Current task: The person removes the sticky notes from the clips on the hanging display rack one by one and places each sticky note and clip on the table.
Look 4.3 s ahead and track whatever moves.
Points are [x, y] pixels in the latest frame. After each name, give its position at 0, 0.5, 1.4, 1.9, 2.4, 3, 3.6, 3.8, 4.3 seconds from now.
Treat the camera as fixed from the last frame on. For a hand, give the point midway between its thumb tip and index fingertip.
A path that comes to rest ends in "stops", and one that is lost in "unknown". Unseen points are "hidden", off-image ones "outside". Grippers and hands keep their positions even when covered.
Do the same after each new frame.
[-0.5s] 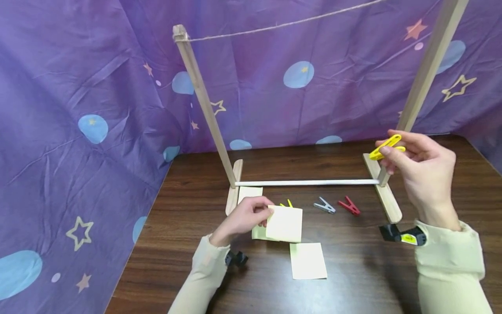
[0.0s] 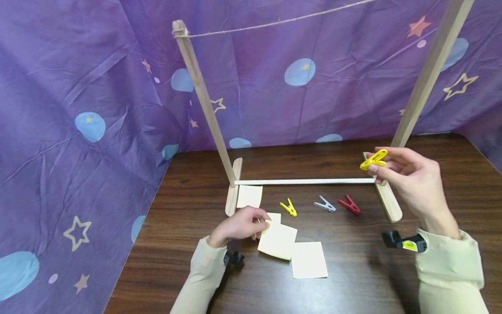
pale yellow sticky note: [278, 241] [275, 246] [272, 250] [270, 250] [269, 251] [270, 252] [272, 254] stops
yellow clothespin: [374, 160] [365, 175] [352, 201] [351, 213] [347, 222] [342, 228] stops
left hand: [276, 223] [273, 230] [268, 234] [266, 233] [264, 234] [264, 235] [265, 239] stops
right hand: [377, 160] [368, 176] [354, 201] [352, 211] [346, 221] [341, 228] stops

